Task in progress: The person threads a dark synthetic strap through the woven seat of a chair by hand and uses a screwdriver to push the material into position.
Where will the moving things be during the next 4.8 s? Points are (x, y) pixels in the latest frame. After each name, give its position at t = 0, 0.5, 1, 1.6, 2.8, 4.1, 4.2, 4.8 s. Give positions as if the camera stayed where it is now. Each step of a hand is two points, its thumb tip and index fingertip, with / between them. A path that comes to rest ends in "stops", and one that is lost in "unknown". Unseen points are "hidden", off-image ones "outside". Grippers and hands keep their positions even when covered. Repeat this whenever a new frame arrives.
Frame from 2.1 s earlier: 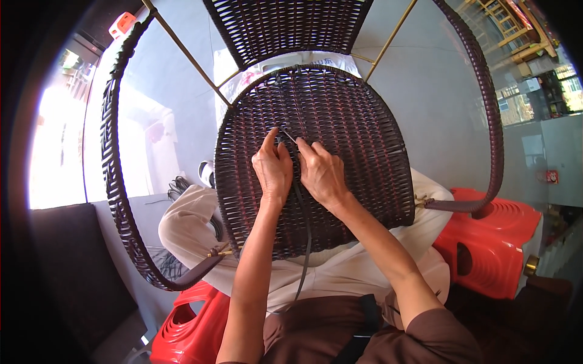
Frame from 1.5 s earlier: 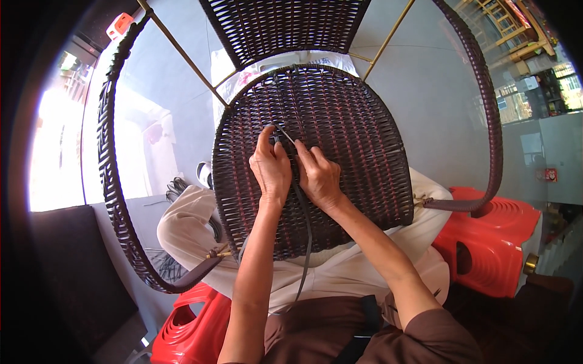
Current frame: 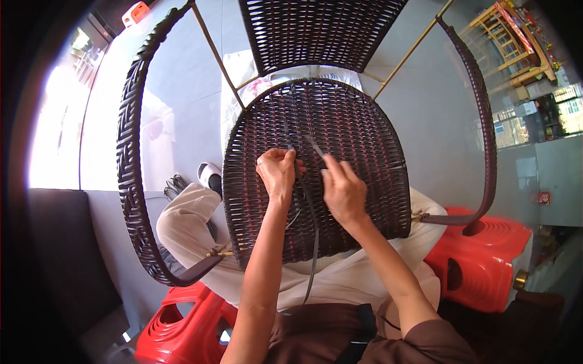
yellow and black screwdriver: (324, 158) (370, 164) stops
dark synthetic weaving strap: (315, 223) (315, 214) (296, 171) (295, 195) (292, 236) (272, 88) (272, 89) (271, 99)
left hand: (292, 150)/(293, 156) (295, 150)/(297, 157) (297, 187)/(298, 191) (302, 228)/(301, 221) (268, 278)/(274, 279) (251, 31)/(273, 31) (252, 30)/(273, 30) (259, 36)/(282, 45)
right hand: (328, 170)/(330, 155) (292, 128)/(297, 124) (304, 57)/(303, 62) (317, 116)/(316, 115) (295, 108)/(297, 110) (292, 143)/(292, 137) (292, 142)/(291, 137) (281, 148)/(282, 146)

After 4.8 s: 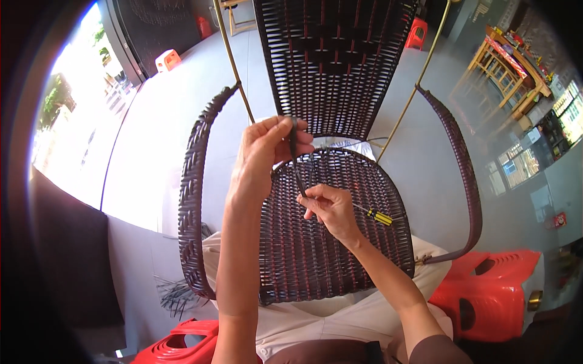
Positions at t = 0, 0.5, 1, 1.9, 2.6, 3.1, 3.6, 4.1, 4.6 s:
dark synthetic weaving strap: (295, 164) (316, 186) (315, 188) (289, 251) (282, 264) (320, 288) (313, 257) stops
left hand: (287, 120)/(303, 126) (299, 161)/(304, 151) (297, 182)/(301, 175) (257, 279)/(268, 295) (259, 280)/(267, 297) (307, 303)/(309, 303) (305, 306)/(310, 311) (289, 308)/(296, 315) (291, 306)/(296, 308)
right hand: (301, 201)/(302, 200) (307, 198)/(307, 196) (306, 205)/(307, 204) (319, 228)/(318, 216) (296, 252)/(291, 244) (335, 276)/(331, 276) (314, 179)/(312, 179) (314, 164)/(315, 166) (311, 173)/(309, 173)

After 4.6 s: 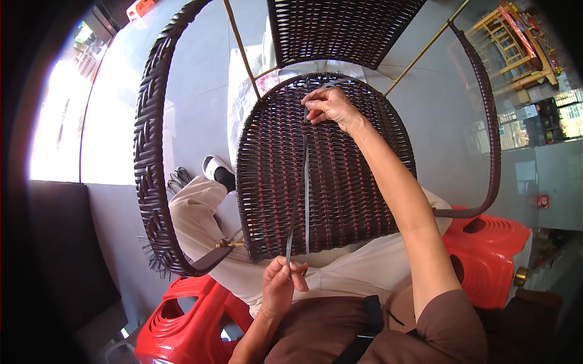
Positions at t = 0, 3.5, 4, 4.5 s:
dark synthetic weaving strap: (307, 205) (313, 55) (410, 64) (431, 225)
left hand: (287, 265)/(293, 268) (294, 94)/(293, 100) (359, 99)/(358, 101) (327, 258)/(327, 262)

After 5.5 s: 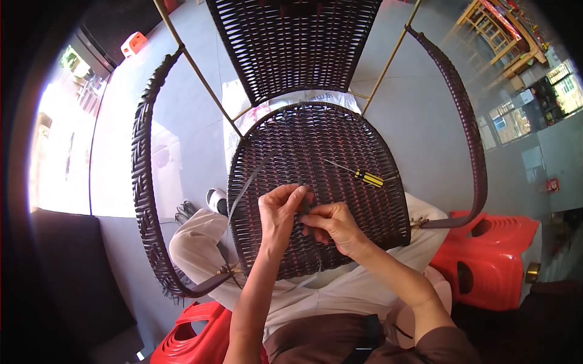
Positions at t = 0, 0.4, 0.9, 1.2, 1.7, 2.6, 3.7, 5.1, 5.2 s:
yellow and black screwdriver: (358, 174) (358, 174) (358, 174) (358, 174) (341, 173) (309, 173) (305, 175) stops
dark synthetic weaving strap: (312, 246) (297, 236) (295, 221) (306, 230) (311, 262) (314, 263) (313, 260) (318, 252) (318, 252)
left hand: (302, 189)/(305, 186) (277, 188)/(283, 190) (280, 149)/(283, 153) (287, 157)/(289, 161) (284, 159)/(291, 168) stops
right hand: (305, 216)/(303, 223) (281, 154)/(279, 145) (285, 202)/(287, 198) (312, 219)/(311, 218) (339, 180)/(341, 171) (307, 173)/(306, 163) (306, 180)/(305, 167) stops

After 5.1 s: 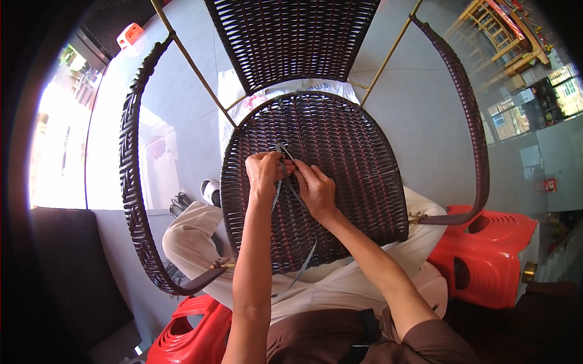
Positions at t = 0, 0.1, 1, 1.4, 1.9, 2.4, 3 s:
dark synthetic weaving strap: (313, 246) (313, 246) (314, 245) (313, 247) (308, 250) (305, 250) (301, 245)
left hand: (277, 152)/(282, 155) (277, 152)/(283, 155) (277, 154)/(283, 157) (280, 152)/(283, 158) (278, 149)/(275, 147) stops
right hand: (300, 171)/(299, 160) (300, 171)/(299, 160) (299, 160)/(299, 152) (299, 166)/(298, 154) stops

